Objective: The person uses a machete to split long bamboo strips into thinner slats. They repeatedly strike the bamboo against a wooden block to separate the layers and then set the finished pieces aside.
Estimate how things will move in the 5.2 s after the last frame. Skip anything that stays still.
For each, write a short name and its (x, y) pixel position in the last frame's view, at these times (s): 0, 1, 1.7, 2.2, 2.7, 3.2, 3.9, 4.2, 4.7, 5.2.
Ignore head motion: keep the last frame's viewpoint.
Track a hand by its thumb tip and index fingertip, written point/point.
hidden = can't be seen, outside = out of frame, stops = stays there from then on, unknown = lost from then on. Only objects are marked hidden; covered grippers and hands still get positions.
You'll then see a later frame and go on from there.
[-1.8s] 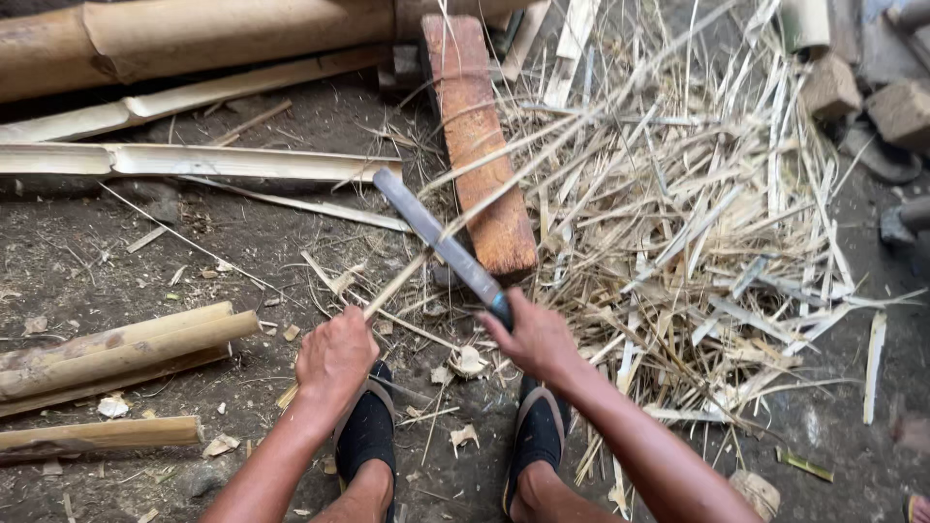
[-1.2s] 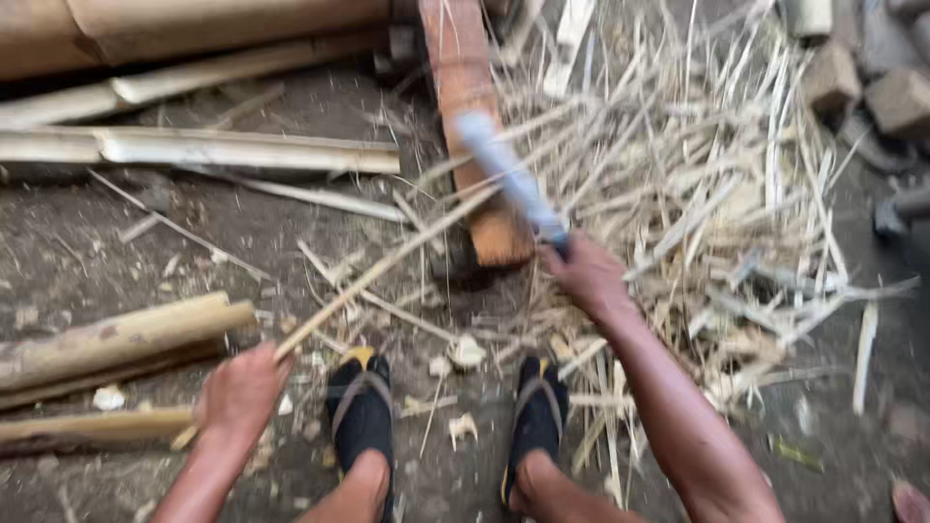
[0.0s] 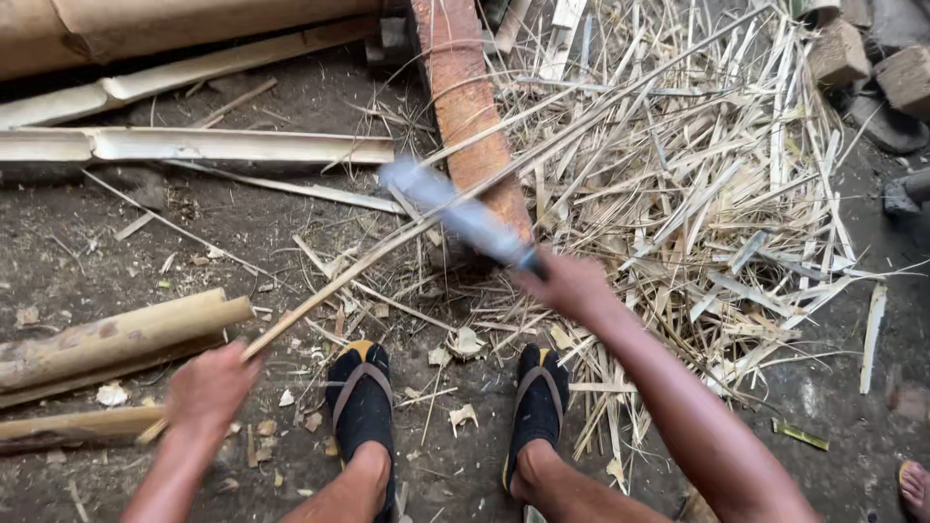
machete with black handle: (472, 222) (478, 212) (558, 170) (472, 211) (443, 250) (432, 282) (545, 169) (535, 184) (546, 177) (581, 170)
narrow bamboo slat: (465, 199) (462, 206) (400, 238) (386, 242) (369, 270) (370, 289) (361, 275) (353, 280) (309, 298) (282, 330)
left hand: (263, 363)/(239, 370) (290, 364)/(272, 368) (305, 322)/(277, 295) (418, 247)/(403, 256) (315, 332)/(294, 346) (349, 304)/(338, 311) (306, 332)/(285, 339) (404, 278)/(388, 285) (296, 319)/(274, 328) (294, 345)/(289, 338)
right hand: (525, 271)/(545, 271) (517, 274)/(538, 276) (578, 218)/(602, 225) (536, 258)/(555, 254) (505, 292)/(522, 279) (495, 322)/(518, 310) (570, 233)/(593, 237) (548, 255)/(569, 263) (569, 240)/(579, 248) (593, 242)/(612, 247)

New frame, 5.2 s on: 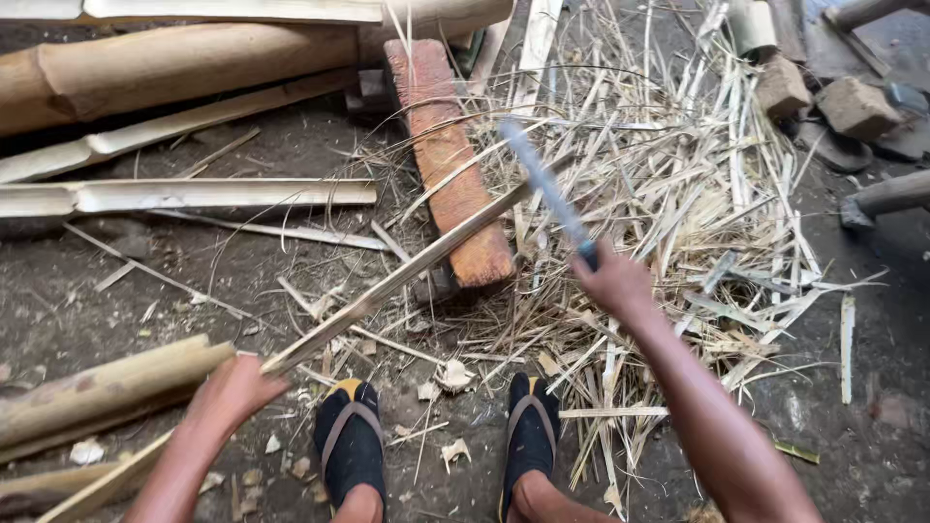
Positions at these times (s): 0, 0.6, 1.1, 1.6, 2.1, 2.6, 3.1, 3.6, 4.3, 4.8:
machete with black handle: (552, 195) (483, 244) (484, 245) (443, 281) (470, 240) (619, 176) (438, 265) (422, 288) (548, 183) (589, 174)
narrow bamboo slat: (269, 369) (279, 364) (307, 351) (326, 361) (320, 343) (288, 367) (341, 332) (343, 339) (299, 369) (283, 380)
left hand: (282, 383)/(276, 376) (288, 384)/(266, 390) (329, 351)/(312, 340) (350, 344)/(338, 358) (330, 358)/(313, 367) (219, 425)/(223, 422) (360, 338)/(347, 363) (342, 345)/(330, 356) (272, 408)/(265, 427) (235, 432)/(237, 441)
right hand: (569, 262)/(589, 265) (540, 288)/(560, 280) (530, 314)/(556, 296) (493, 332)/(519, 328) (515, 313)/(540, 313) (615, 223)/(633, 245) (484, 335)/(511, 327) (468, 342)/(496, 334) (554, 262)/(573, 271) (592, 233)/(616, 252)

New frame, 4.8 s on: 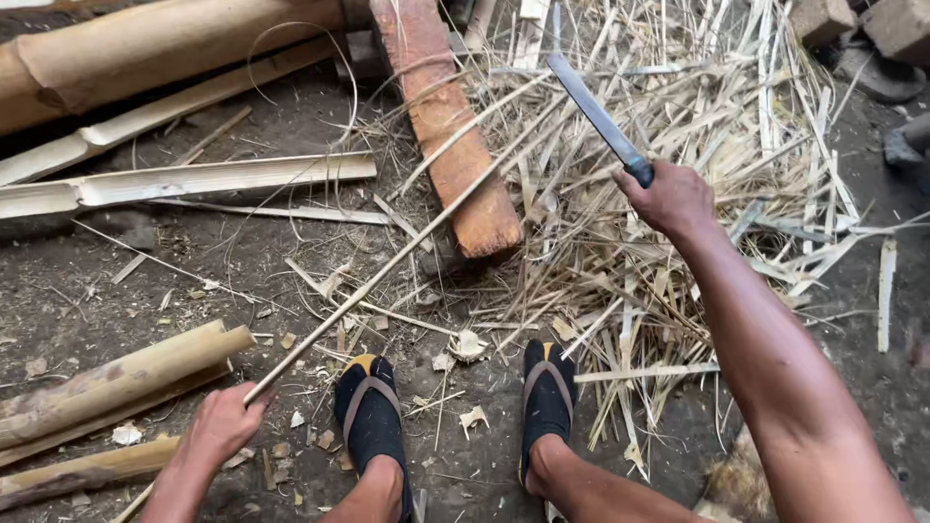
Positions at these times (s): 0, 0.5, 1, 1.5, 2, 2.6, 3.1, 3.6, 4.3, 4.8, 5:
machete with black handle: (604, 125) (549, 213) outside (649, 349) (544, 324) (524, 342) (482, 400) (440, 448) (491, 342) (404, 429) (466, 374)
narrow bamboo slat: (298, 350) (353, 288) (332, 174) (406, 126) (227, 62) hidden hidden hidden hidden hidden hidden
left hand: (255, 401)/(259, 409) (365, 306)/(348, 287) (356, 186)/(350, 195) (426, 179)/(403, 177) outside/(371, 18) unknown
right hand: (608, 190)/(633, 210) (578, 284)/(608, 293) (896, 349)/(844, 276) (602, 434)/(601, 416) (527, 415)/(539, 398) (527, 421)/(541, 392) outside/(506, 504) outside (485, 459)/(500, 422) outside/(476, 518) (471, 522)/(496, 468)

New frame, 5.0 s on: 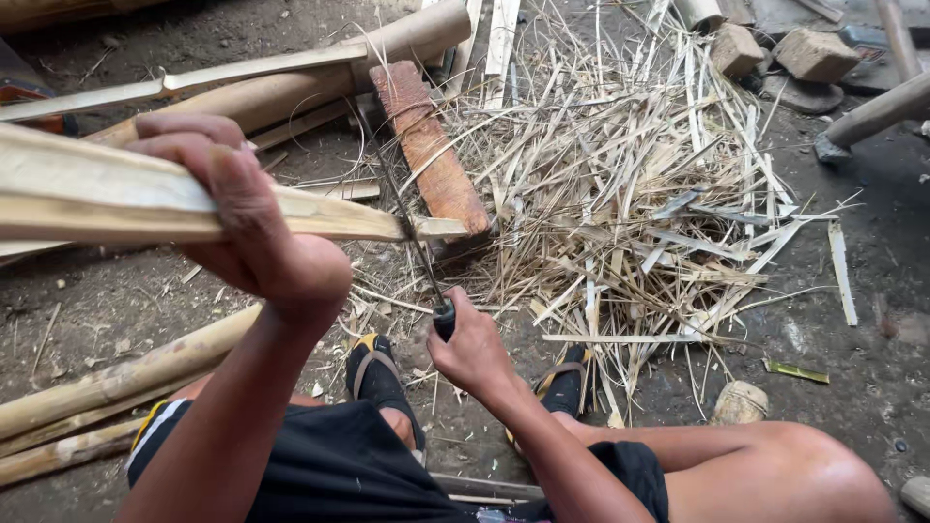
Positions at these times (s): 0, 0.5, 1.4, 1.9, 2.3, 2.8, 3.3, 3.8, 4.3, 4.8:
machete with black handle: (411, 237) (438, 232) (474, 243) (385, 228) (423, 247) (474, 242) (446, 256) (465, 249) (482, 244) (427, 214)
narrow bamboo slat: (182, 205) (167, 169) (164, 141) (240, 234) (212, 210) (171, 142) (152, 132) (133, 107) (166, 30) (241, 168)
left hand: (239, 170)/(223, 144) (206, 126)/(158, 86) (115, 96)/(177, 141) (304, 180)/(299, 203) (270, 167)/(259, 182) (204, 114)/(220, 136) (187, 99)/(200, 122) (138, 64)/(173, 95) (189, 32)/(233, 77) (290, 93)/(316, 161)
right hand: (424, 337)/(441, 307) (451, 313)/(458, 293) (476, 300)/(482, 296) (427, 333)/(437, 314) (436, 321)/(444, 302) (468, 306)/(472, 298) (451, 313)/(455, 300) (468, 310)/(477, 298) (485, 311)/(496, 304) (432, 319)/(450, 303)

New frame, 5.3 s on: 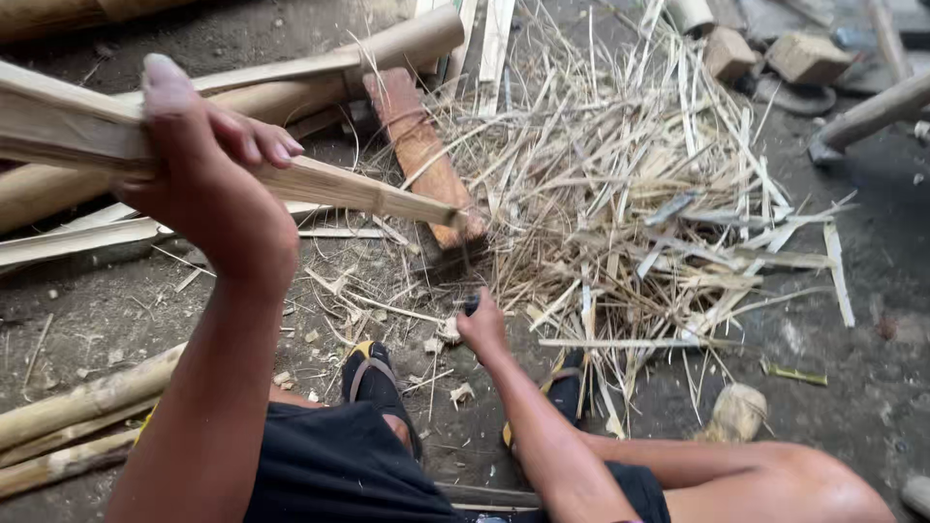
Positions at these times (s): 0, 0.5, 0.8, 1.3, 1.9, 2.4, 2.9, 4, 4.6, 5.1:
machete with black handle: (464, 254) (468, 266) (466, 263) (469, 274) (403, 216) (407, 226) (465, 266) (378, 193) (452, 261) (402, 185)
narrow bamboo slat: (131, 142) (202, 149) (212, 171) (224, 169) (187, 147) (132, 95) (173, 51) (234, 58) (225, 46) (276, 35)
left hand: (170, 89)/(222, 164) (250, 76)/(297, 138) (253, 92)/(292, 154) (281, 113)/(298, 184) (263, 128)/(288, 185) (197, 71)/(208, 136) (212, 34)/(215, 47) (300, 70)/(243, 26) (265, 48)/(212, 18) (320, 49)/(215, 15)
right hand: (455, 318)/(469, 305) (467, 321)/(482, 301) (462, 330)/(476, 318) (467, 340)/(484, 333) (422, 338)/(437, 327) (444, 314)/(454, 308) (469, 333)/(481, 321) (414, 311)/(428, 299) (460, 321)/(464, 313) (436, 307)/(449, 292)

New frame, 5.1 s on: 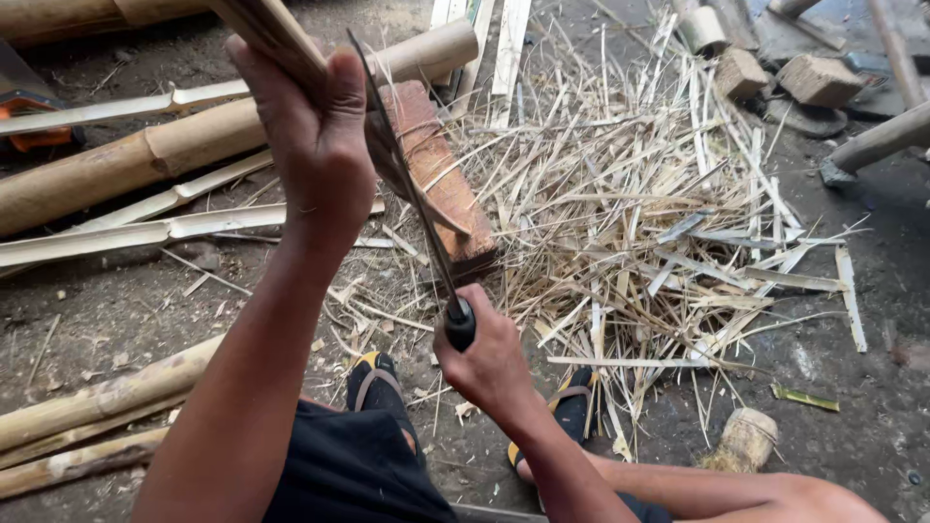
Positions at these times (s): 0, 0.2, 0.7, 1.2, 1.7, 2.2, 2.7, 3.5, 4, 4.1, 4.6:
machete with black handle: (416, 200) (437, 227) (442, 250) (420, 231) (435, 272) (436, 252) (268, 329) (224, 313) (331, 280) (358, 266) (519, 240)
narrow bamboo slat: (298, 61) (282, 66) (218, 63) (254, 93) (218, 84) (178, 144) outside (15, 387) stops
wide split bamboo strip: (177, 228) (177, 228) (177, 228) (177, 228) (177, 228) (177, 228) (177, 228) (177, 228) (125, 282) (135, 265) (322, 223)
left hand: (340, 71)/(239, 36) (333, 75)/(246, 40) (260, 48)/(223, 32) (311, 90)/(270, 78) (272, 60)/(210, 45) (331, 179)/(321, 182) (47, 335)/(48, 348) (111, 354)/(99, 349) (250, 268)/(249, 250) (255, 276)/(254, 250) (438, 212)/(428, 176)
right hand: (445, 324)/(458, 309) (441, 327)/(455, 313) (464, 324)/(475, 318) (440, 338)/(454, 325) (446, 332)/(456, 320) (444, 315)/(455, 305) (326, 388)/(331, 364) (250, 376)/(270, 366) (325, 328)/(339, 327) (345, 316)/(361, 317) (482, 282)/(496, 284)

